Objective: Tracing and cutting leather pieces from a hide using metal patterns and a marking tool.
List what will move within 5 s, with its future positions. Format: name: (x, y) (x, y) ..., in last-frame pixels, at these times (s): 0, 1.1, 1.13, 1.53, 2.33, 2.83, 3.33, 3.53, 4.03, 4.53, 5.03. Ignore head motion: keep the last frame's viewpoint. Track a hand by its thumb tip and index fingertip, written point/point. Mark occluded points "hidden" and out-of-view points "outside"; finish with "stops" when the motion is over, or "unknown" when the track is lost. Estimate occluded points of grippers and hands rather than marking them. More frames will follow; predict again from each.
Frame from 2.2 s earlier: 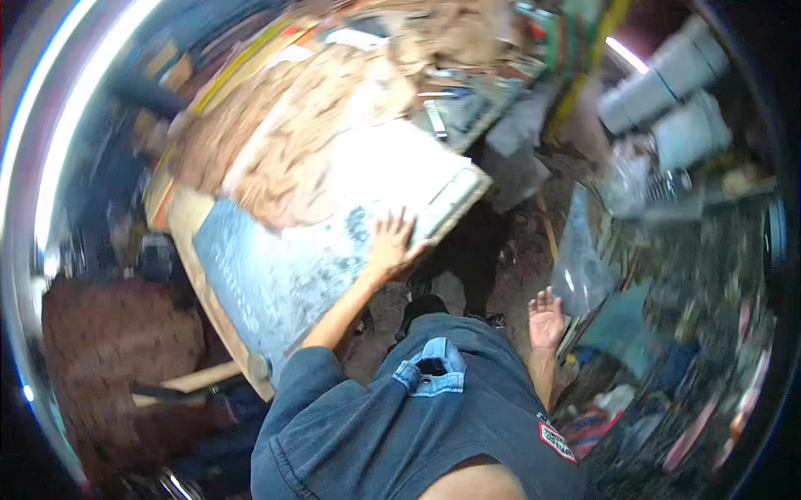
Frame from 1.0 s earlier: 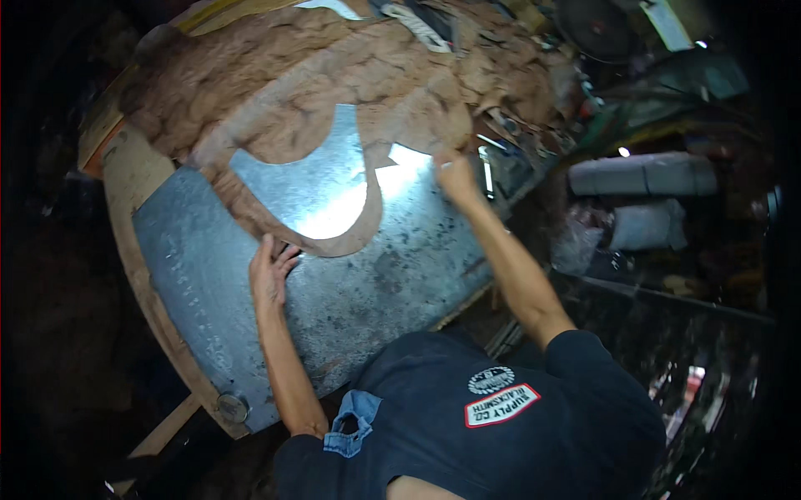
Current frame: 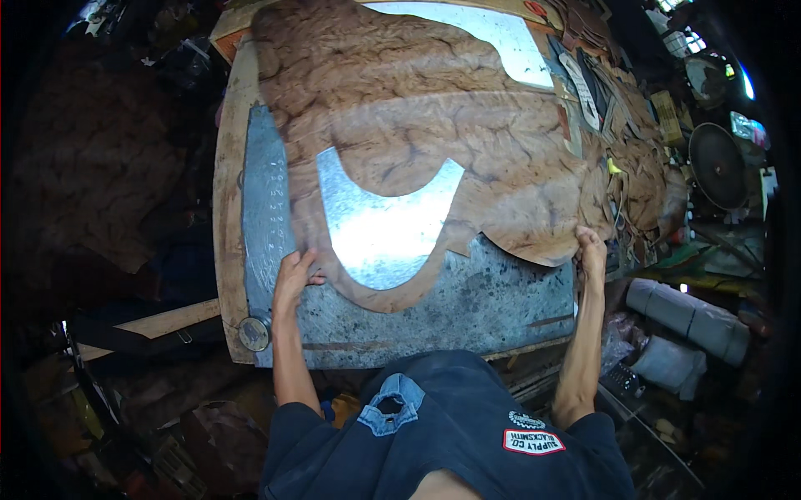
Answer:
large brown leather hide: (419, 131) (506, 153) (511, 154) (429, 113) (473, 154) (387, 154) stops
U-shaped metal pattern: (386, 235) (386, 235) (386, 235) (386, 235) (386, 235) (386, 235) (392, 249) (387, 256) (547, 239) (477, 225) (390, 264)
dark-handled cutting knife: (579, 245) (579, 245) (579, 245) (579, 245) (593, 252) (603, 258) (461, 233) (461, 249) (582, 308) (550, 251) (464, 252)
left hand: (315, 247)/(320, 255) (463, 292)/(459, 261) (465, 292)/(461, 260) (463, 299)/(458, 268) (527, 246)/(521, 213) (560, 306)/(565, 280) (387, 288)/(360, 256) (386, 311)/(366, 275) (338, 198)/(321, 169) (440, 350)/(442, 317) (311, 293)/(295, 274)
right hand: (578, 230)/(576, 225) (613, 243)/(620, 243) (620, 244)/(623, 243) (545, 197)/(543, 184) (594, 243)/(599, 243) (615, 232)/(613, 241) (442, 216)/(454, 200) (433, 234)/(434, 233) (590, 285)/(595, 281) (533, 229)/(538, 219) (431, 240)/(433, 231)

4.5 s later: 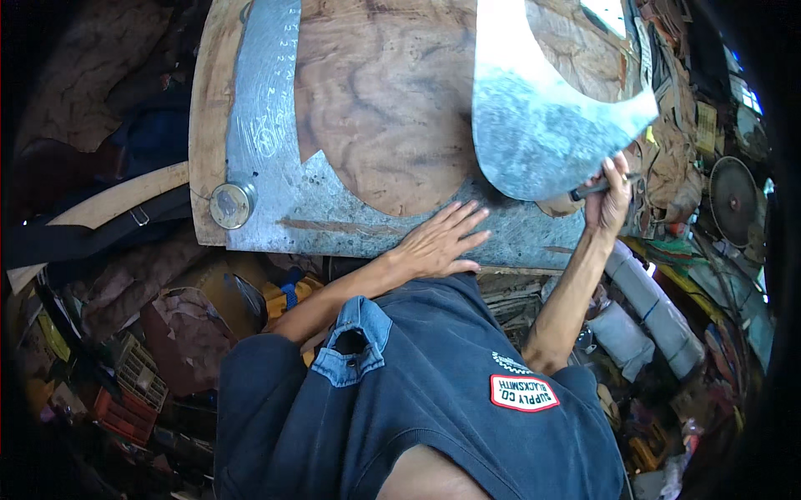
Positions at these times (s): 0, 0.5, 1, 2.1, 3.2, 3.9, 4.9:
U-shaped metal pattern: (541, 131) (421, 146) (402, 143) (401, 147) (401, 143) (400, 141) (409, 117)
dark-handled cutting knife: (601, 187) (504, 156) (489, 130) (483, 126) (486, 129) (488, 125) (502, 111)
left hand: (474, 261)/(482, 222) (329, 163)/(310, 134) (324, 114)/(302, 78) (324, 125)/(301, 76) (326, 116)/(302, 67) (327, 113)/(305, 66) (329, 101)/(309, 59)
right hand: (608, 160)/(611, 153) (498, 129)/(500, 120) (475, 123)/(481, 114) (473, 131)/(483, 104) (475, 134)/(491, 108) (476, 135)/(485, 111) (482, 120)/(485, 108)

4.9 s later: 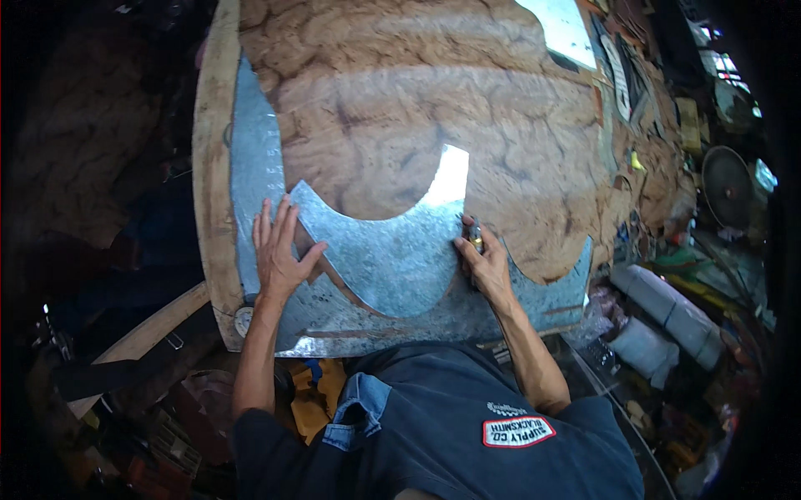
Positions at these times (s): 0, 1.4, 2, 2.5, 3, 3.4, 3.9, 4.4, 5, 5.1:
U-shaped metal pattern: (392, 260) (391, 261) (387, 261) (389, 263) (387, 261) (390, 266) (481, 278) (584, 287) (595, 296) (599, 294)
dark-handled cutting knife: (474, 237) (474, 243) (471, 241) (472, 241) (471, 239) (476, 251) (527, 319) (575, 339) (580, 346) (583, 345)
right hand: (459, 242)/(462, 221) (456, 240)/(461, 221) (454, 239)/(458, 219) (455, 240)/(460, 220) (455, 239)/(458, 223) (458, 248)/(464, 221) (532, 294)/(549, 264) (591, 327)/(605, 316) (597, 336)/(610, 325) (599, 334)/(613, 323)

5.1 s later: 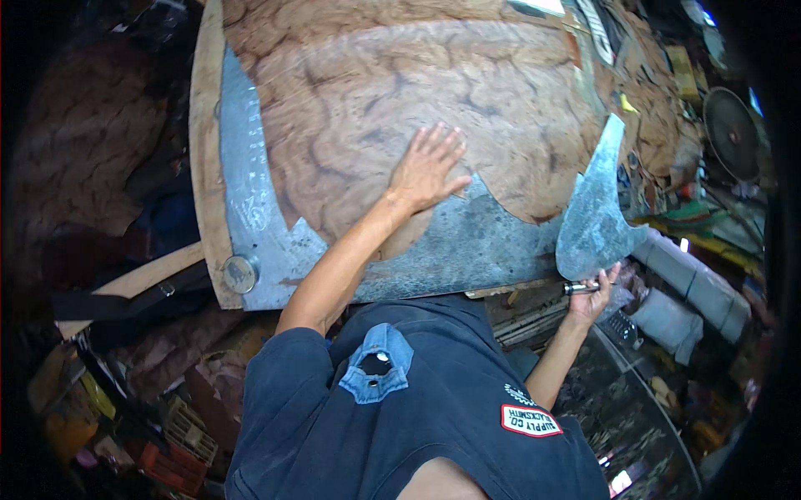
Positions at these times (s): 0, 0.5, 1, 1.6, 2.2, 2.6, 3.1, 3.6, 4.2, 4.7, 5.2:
U-shaped metal pattern: (595, 227) (539, 168) (384, 200) (367, 198) (361, 203) (360, 204) (370, 213) (351, 208) (366, 202) stops
dark-handled cutting knife: (584, 287) (569, 228) (440, 215) (434, 172) (428, 183) (427, 184) (422, 257) (416, 246) (385, 251) (264, 175) (265, 179)
left hand: (465, 178)/(458, 140) (270, 158)/(252, 139) (283, 193)/(248, 170) (293, 187)/(262, 156) (292, 196)/(261, 162) (293, 198)/(261, 163) (295, 200)/(257, 166) (290, 202)/(264, 169) (288, 211)/(278, 193) (304, 165)/(295, 150) (315, 165)/(310, 140)
right hand: (601, 272)/(617, 261) (577, 205)/(593, 182) (424, 189)/(428, 159) (421, 179)/(423, 155) (413, 193)/(419, 164) (412, 195)/(418, 165) (401, 270)/(426, 218) (392, 262)/(424, 214) (380, 256)/(384, 234) (260, 195)/(255, 184) (259, 196)/(252, 183)

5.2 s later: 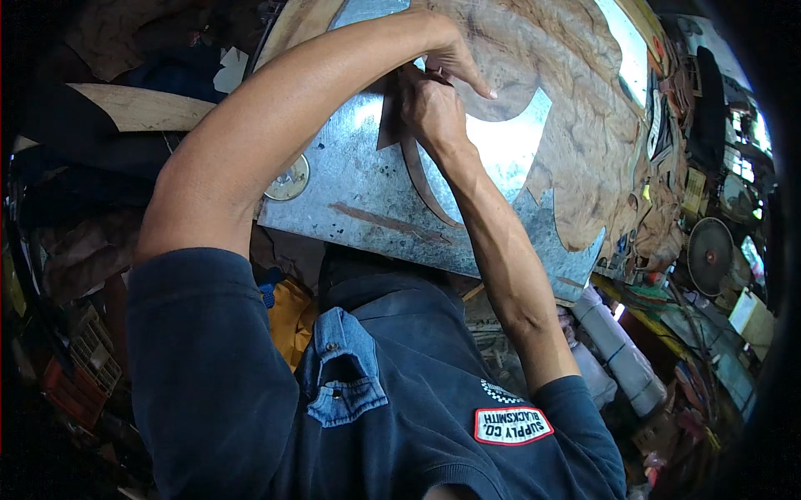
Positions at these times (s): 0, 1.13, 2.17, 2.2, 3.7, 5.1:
dark-handled cutting knife: (431, 76) (436, 174) (484, 241) (486, 241) (483, 250) (608, 306)
left hand: (495, 102)/(459, 74) (422, 136)/(426, 103) (468, 211)/(479, 141) (469, 211)/(479, 141) (463, 188)/(471, 136) (520, 197)/(510, 143)
right hand: (409, 87)/(403, 69) (442, 186)/(440, 164) (494, 252)/(487, 238) (497, 252)/(490, 239) (491, 273)/(486, 246) (604, 308)/(611, 302)

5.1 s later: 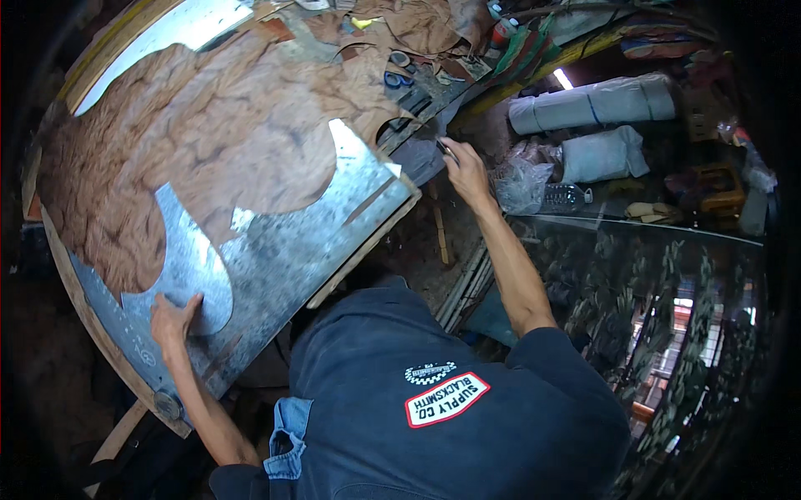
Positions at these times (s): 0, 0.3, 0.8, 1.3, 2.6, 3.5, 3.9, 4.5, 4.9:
dark-handled cutting knife: (447, 151) (442, 102) (437, 110) (431, 118) (439, 115) (432, 120) (448, 115) (443, 117) (429, 122)
left hand: (197, 298)/(156, 295) (205, 285)/(165, 284) (219, 281)/(178, 287) (216, 294)/(171, 301) (220, 282)/(174, 288) (220, 294)/(171, 302) stops
right hand: (447, 159)/(444, 143) (446, 113)/(438, 104) (447, 119)/(439, 110) (446, 121)/(438, 110) (450, 119)/(442, 109) (446, 124)/(436, 111) (445, 126)/(434, 111) (451, 120)/(441, 106) (443, 124)/(433, 111)

